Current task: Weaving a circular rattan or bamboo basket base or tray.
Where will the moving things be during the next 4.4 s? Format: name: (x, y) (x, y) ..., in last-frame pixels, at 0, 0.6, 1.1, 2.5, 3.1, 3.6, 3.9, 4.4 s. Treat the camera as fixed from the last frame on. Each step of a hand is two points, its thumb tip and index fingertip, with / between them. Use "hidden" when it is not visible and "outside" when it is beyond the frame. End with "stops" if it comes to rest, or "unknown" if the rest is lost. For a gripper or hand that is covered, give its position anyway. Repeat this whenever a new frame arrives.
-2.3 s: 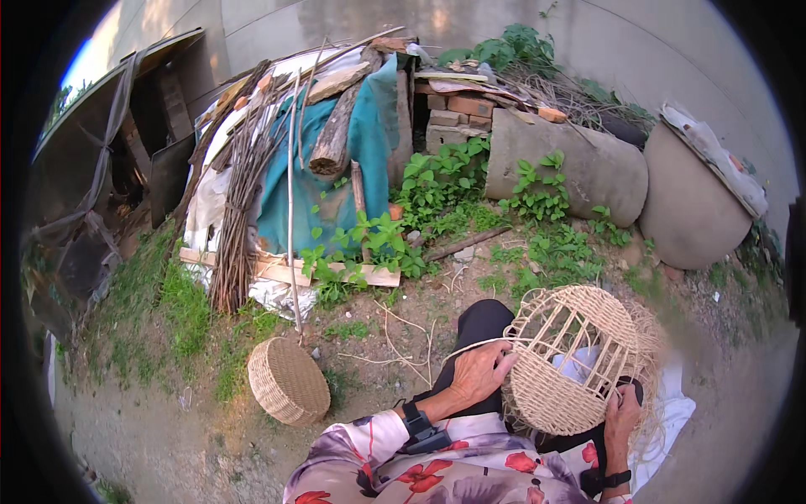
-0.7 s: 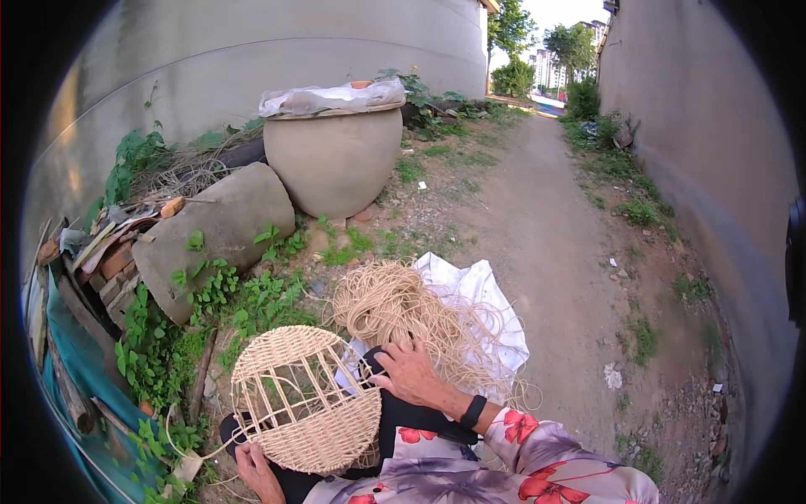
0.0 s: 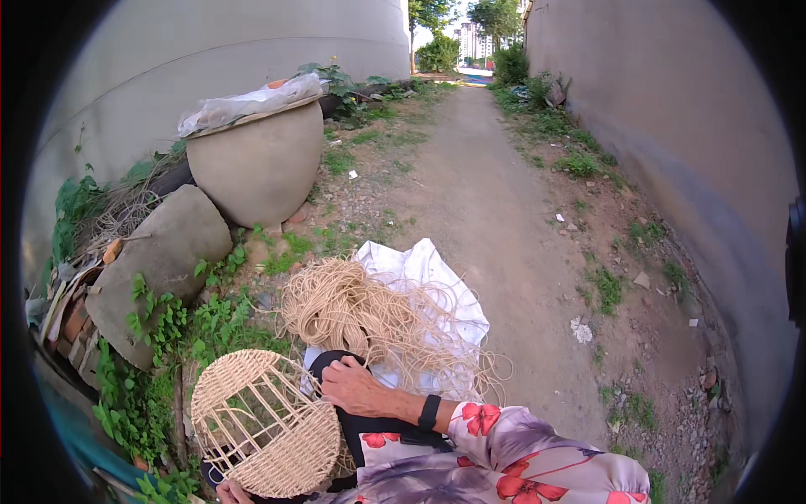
long rattan weaving strand: (311, 379) (353, 385) (335, 394) (311, 382) (390, 334) (355, 368) (337, 381) (317, 381)
left hand: (230, 480)/(233, 480) (260, 449)/(256, 446) (304, 424)/(303, 417) (287, 396)/(290, 388) (295, 401)/(291, 392) (326, 392)/(320, 387) (327, 390)/(318, 379) (312, 387)/(314, 361)
right hand: (326, 402)/(331, 395) (372, 363)/(365, 360) (350, 394)/(348, 386) (337, 393)/(336, 388) (454, 262)/(461, 279) (411, 345)/(410, 341) (348, 382)/(344, 374) (328, 389)/(329, 386)

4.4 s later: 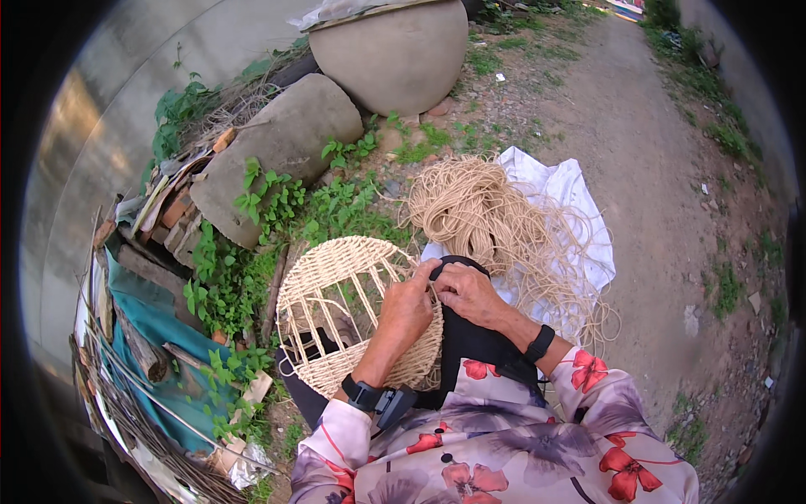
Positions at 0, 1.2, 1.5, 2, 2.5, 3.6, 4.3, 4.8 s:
partly woven round rattan basket: (359, 318) (352, 321) (360, 321) (351, 323) (349, 324) (359, 320) (317, 342) (351, 324)
long rattan weaving strand: (432, 285) (411, 291) (408, 311) (373, 330) (386, 310) (343, 297) (282, 352) (312, 357)
left hand: (424, 291)/(434, 263) (369, 312)/(366, 287) (398, 314)/(408, 276) (321, 362)/(333, 355) (344, 328)/(340, 300) (329, 330)/(329, 304) (261, 362)/(259, 343) (322, 364)/(313, 359)
right hand: (441, 296)/(443, 294) (426, 296)/(431, 295) (412, 304)/(412, 300) (411, 292)/(413, 289) (398, 311)/(403, 311) (353, 327)/(358, 324) (305, 356)/(294, 349) (314, 347)/(318, 347)

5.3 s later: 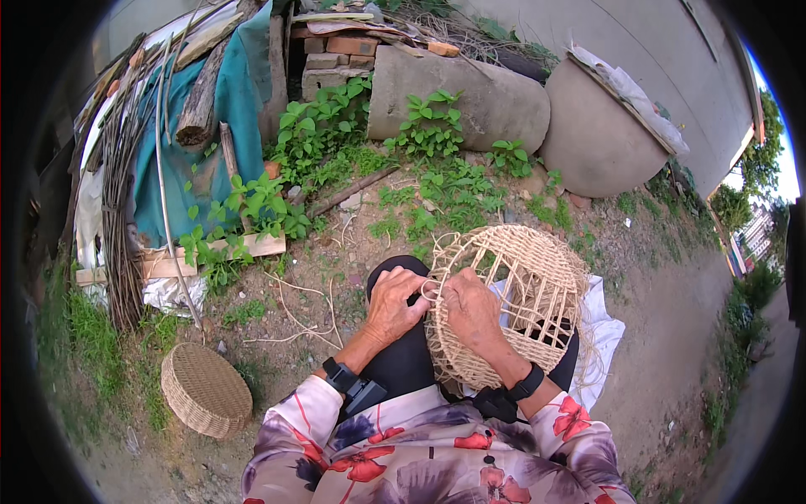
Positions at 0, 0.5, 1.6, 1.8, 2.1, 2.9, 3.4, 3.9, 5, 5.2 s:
partly woven round rattan basket: (506, 306) (507, 305) (506, 307) (508, 306) (510, 309) (488, 304) stops
long rattan weaving strand: (431, 290) (428, 290) (416, 280) (419, 284) (431, 291) (410, 292) (409, 290) (375, 292) (390, 301) (430, 278)
left hand: (430, 300)/(428, 289) (421, 296)/(427, 293) (403, 260)/(406, 264) (412, 271)/(411, 268) (423, 293)/(413, 286) (400, 288)/(390, 287) (400, 288)/(396, 282) (347, 254)/(346, 247) (474, 324)/(476, 320) (424, 292)/(429, 278)
right hand: (447, 289)/(451, 293) (440, 301)/(442, 296) (475, 365)/(482, 366) (474, 365)/(481, 365) (496, 350)/(502, 350) (574, 319)/(570, 323) (577, 319)/(572, 322) (574, 320)/(574, 321) (544, 350)/(540, 339) (543, 352)/(542, 345)

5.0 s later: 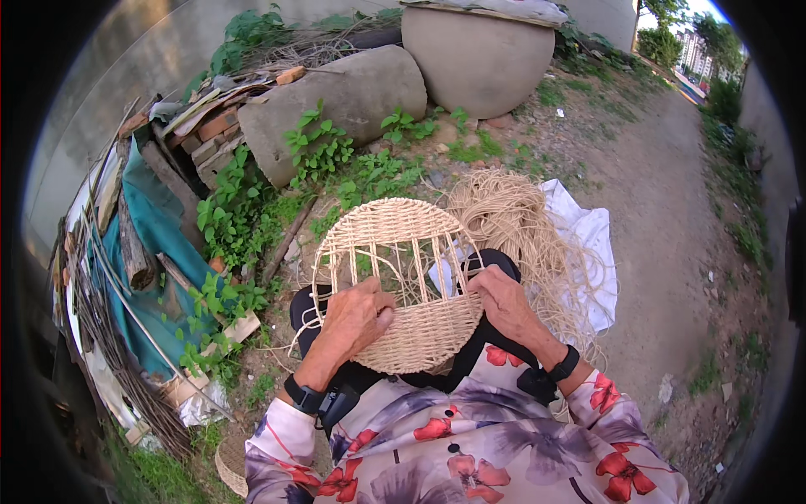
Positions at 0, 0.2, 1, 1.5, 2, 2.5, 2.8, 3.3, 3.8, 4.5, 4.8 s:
long rattan weaving strand: (300, 334) (321, 298) (312, 317) (329, 281) (359, 289) (351, 251) (333, 271) (339, 249) (323, 263) (390, 279) (435, 276)
left hand: (386, 314)/(388, 309) (322, 312)/(320, 298) (305, 324)/(301, 323) (312, 325)/(308, 322) (332, 311)/(330, 306) (341, 307)/(342, 309) (333, 309)/(342, 306) (359, 312)/(361, 305) (382, 309)/(379, 307) (382, 314)/(382, 310) (417, 310)/(417, 305)
right hand: (481, 298)/(468, 291) (482, 301)/(475, 295) (365, 315)/(360, 311) (364, 286)/(366, 306) (374, 261)/(371, 272) (344, 267)/(339, 265) (354, 290)/(345, 280) (417, 291)/(414, 295) (390, 277)/(390, 273) (437, 309)/(437, 301) (479, 279)/(475, 289)

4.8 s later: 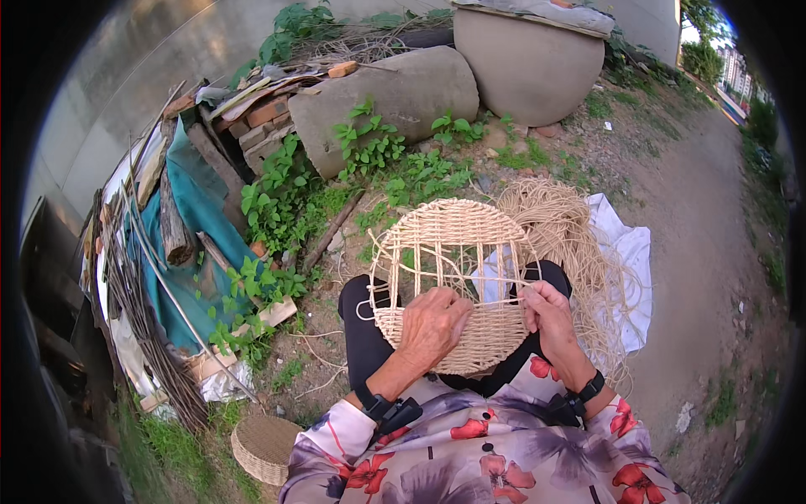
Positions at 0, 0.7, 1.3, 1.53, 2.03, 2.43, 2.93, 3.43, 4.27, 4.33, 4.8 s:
long rattan weaving strand: (485, 280) (425, 270) (522, 274) (545, 271) (540, 278) (540, 223) (492, 281) (548, 292) (556, 287) (551, 288) (532, 278)
left hand: (464, 312)/(465, 307) (472, 309)/(468, 307) (466, 312)/(468, 307) (491, 313)/(494, 307) (498, 303)/(498, 297) (499, 297)/(490, 296) (496, 310)/(493, 306) (523, 301)/(522, 297) (521, 297)/(514, 296) (520, 298)/(513, 296) (512, 292)/(528, 282)
right hand: (528, 287)/(523, 297) (481, 282)/(476, 271) (525, 289)/(523, 289) (557, 279)/(541, 295) (562, 256)/(548, 270) (506, 274)/(501, 269) (518, 291)/(519, 277) (566, 288)/(570, 293) (531, 321)/(537, 294) (530, 322)/(534, 295) (538, 297)/(526, 280)

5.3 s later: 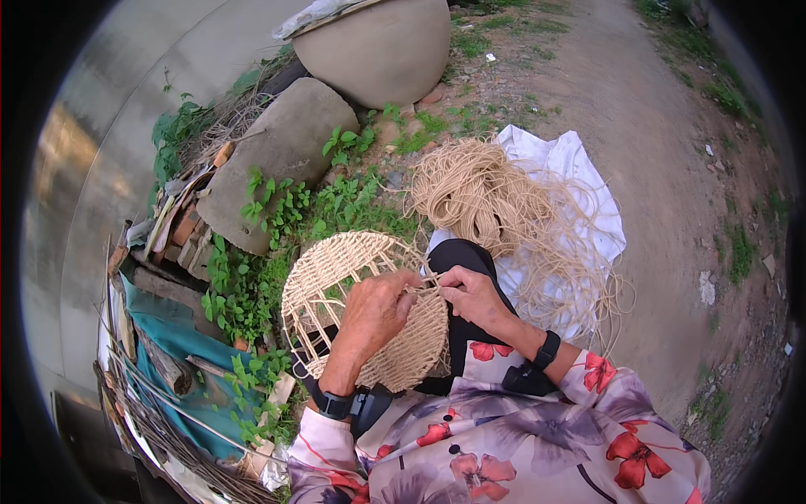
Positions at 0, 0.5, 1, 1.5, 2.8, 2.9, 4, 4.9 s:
partly woven round rattan basket: (364, 311) (359, 317) (356, 318) (366, 313) (352, 320) (351, 321) (362, 315) (353, 321)
long rattan weaving strand: (428, 285) (409, 273) (411, 304) (419, 278) (347, 356) (354, 346) (374, 330) (344, 306)
left hand: (406, 298)/(413, 284) (369, 345)/(366, 343) (376, 334)/(374, 320) (398, 310)/(411, 277) (329, 369)/(332, 360) (342, 362)/(342, 343) (330, 361)/(333, 353) (325, 354)/(324, 339)
right hand: (440, 293)/(441, 290) (429, 297)/(422, 286) (430, 310)/(428, 307) (428, 300)/(430, 298) (363, 359)/(358, 359) (377, 346)/(373, 345) (431, 305)/(417, 301) (368, 336)/(367, 335)

